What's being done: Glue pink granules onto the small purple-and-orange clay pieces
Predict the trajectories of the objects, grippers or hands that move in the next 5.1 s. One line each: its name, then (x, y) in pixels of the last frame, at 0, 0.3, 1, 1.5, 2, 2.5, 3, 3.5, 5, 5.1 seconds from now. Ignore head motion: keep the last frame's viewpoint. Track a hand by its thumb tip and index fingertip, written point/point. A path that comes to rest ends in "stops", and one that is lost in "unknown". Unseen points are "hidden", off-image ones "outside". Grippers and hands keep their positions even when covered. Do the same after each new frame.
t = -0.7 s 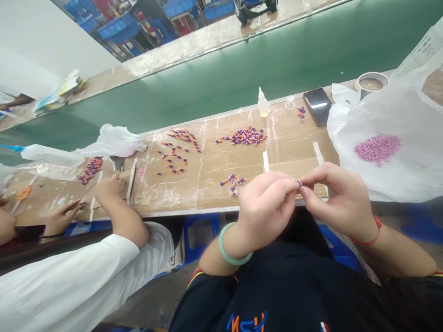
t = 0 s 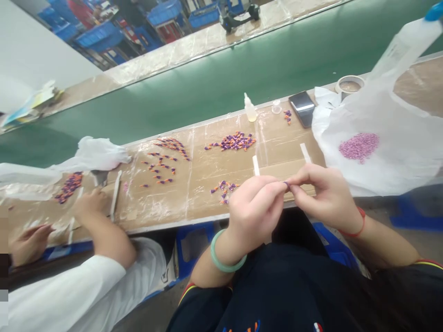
purple-and-orange clay piece: (287, 186) (260, 194) (258, 201) (262, 202) (263, 204) (264, 204) (282, 200) (311, 185) (264, 195) (262, 198)
left hand: (280, 189)/(289, 192) (259, 195)/(261, 200) (257, 203)/(257, 203) (261, 202)/(260, 205) (261, 201)/(261, 204) (263, 201)/(263, 203) (283, 199)/(279, 203) (314, 185)/(316, 189) (266, 190)/(266, 192) (262, 195)/(261, 198)
right hand: (292, 187)/(288, 192) (346, 163)/(341, 162) (356, 162)/(359, 166) (369, 154)/(369, 152) (368, 146)/(370, 145) (368, 148)/(368, 147) (359, 161)/(362, 162) (315, 183)/(317, 189) (291, 188)/(297, 194) (288, 186)/(297, 189)

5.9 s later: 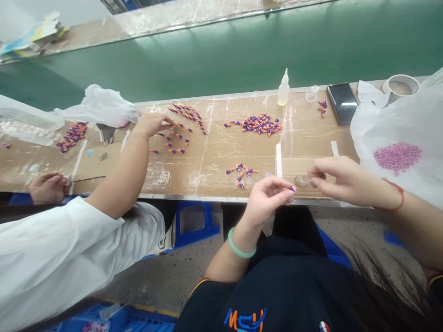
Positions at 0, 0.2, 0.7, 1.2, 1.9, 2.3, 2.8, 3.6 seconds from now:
purple-and-orange clay piece: (291, 189) (302, 191) (313, 193) (312, 192) (310, 192) (310, 192) (305, 190) (233, 152)
thin glue applicator stick: (309, 180) (314, 192) (321, 195) (319, 194) (315, 195) (315, 196) (328, 187) (345, 175)
pink granule: (294, 188) (305, 190) (316, 192) (314, 191) (311, 191) (311, 191) (306, 190) hidden
left hand: (297, 194)/(291, 191) (306, 196)/(299, 192) (317, 199)/(308, 194) (317, 198)/(306, 194) (316, 197)/(306, 194) (315, 198)/(306, 196) (312, 197)/(302, 194) (232, 156)/(237, 155)
right hand: (311, 180)/(320, 187) (318, 187)/(331, 197) (324, 192)/(325, 202) (322, 194)/(322, 203) (317, 196)/(315, 204) (317, 194)/(312, 205) (312, 194)/(307, 204) (357, 181)/(345, 178)

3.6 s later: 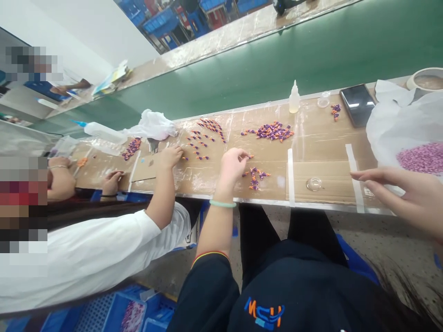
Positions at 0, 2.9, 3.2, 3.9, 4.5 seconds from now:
purple-and-orange clay piece: hidden (265, 187) (271, 192) (303, 202) (318, 204)
thin glue applicator stick: (356, 177) hidden hidden hidden (333, 199)
left hand: (247, 160)/(251, 160) (266, 186)/(260, 186) (274, 192)/(267, 193) (304, 202)/(294, 203) (322, 203)/(317, 204)

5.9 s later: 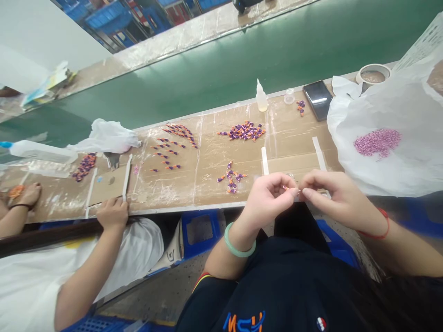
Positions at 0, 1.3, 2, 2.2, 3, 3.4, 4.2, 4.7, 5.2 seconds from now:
purple-and-orange clay piece: (298, 192) (268, 193) (276, 191) (281, 195) (284, 192) (285, 191) (255, 186) (217, 136) hidden
thin glue applicator stick: (303, 192) (284, 178) (285, 189) (291, 192) (292, 192) (291, 192) (295, 179) (331, 165) hidden
pink granule: (299, 191) (269, 191) (278, 189) (283, 192) (286, 191) (287, 190) hidden hidden hidden
left hand: (300, 191)/(293, 196) (270, 193)/(267, 193) (278, 198)/(273, 193) (285, 203)/(279, 196) (290, 201)/(283, 195) (292, 198)/(284, 196) (257, 187)/(254, 187) (221, 140)/(223, 139) (219, 140)/(218, 138)
right hand: (305, 190)/(304, 198) (287, 178)/(296, 179) (288, 183)/(300, 190) (290, 188)/(304, 196) (296, 191)/(299, 200) (291, 192)/(300, 200) (302, 187)/(297, 185) (339, 167)/(329, 166) (397, 152)/(390, 148)

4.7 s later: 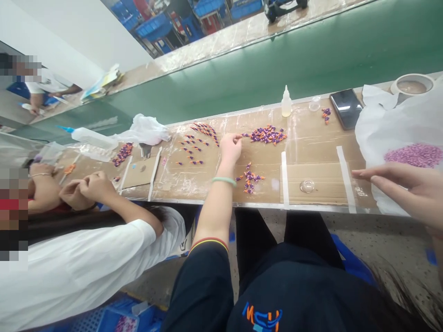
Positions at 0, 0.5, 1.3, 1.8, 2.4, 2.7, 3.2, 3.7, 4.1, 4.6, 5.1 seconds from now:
purple-and-orange clay piece: hidden (239, 136) (272, 176) (292, 192) (293, 195) (293, 195) (359, 209) (350, 206) (350, 203) (353, 210) (348, 202)
left hand: (243, 141)/(245, 140) (241, 141)/(240, 139) (274, 180)/(265, 177) (294, 193)/(286, 192) (295, 196)/(287, 193) (294, 196)/(287, 195) (369, 208)/(356, 212) (371, 203)/(349, 207) (357, 200)/(345, 206) (358, 205)/(342, 212) (352, 197)/(335, 204)
right hand: (370, 179)/(356, 178) (438, 170)/(429, 164) (410, 178)/(413, 182) (430, 171)/(434, 174) (408, 180)/(412, 182) (410, 177)/(415, 183) (380, 200)/(385, 208) (358, 197)/(362, 207) (362, 199)/(362, 204) (365, 205)/(362, 213) (367, 201)/(357, 203)

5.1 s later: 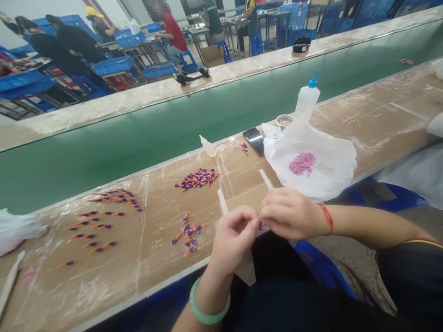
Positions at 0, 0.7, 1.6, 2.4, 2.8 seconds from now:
purple-and-orange clay piece: (260, 224) (255, 221) (233, 238) (228, 234) (230, 232)
thin glue applicator stick: hidden hidden (244, 212) (234, 231) (236, 231)
left hand: (262, 217)/(257, 227) (253, 220)/(253, 229) (229, 233)/(235, 238) (227, 242)/(228, 238) (229, 240)/(229, 236)
right hand: (266, 219)/(264, 222) (259, 217)/(261, 223) (244, 212)/(254, 211) (234, 230)/(246, 232) (238, 230)/(241, 238)

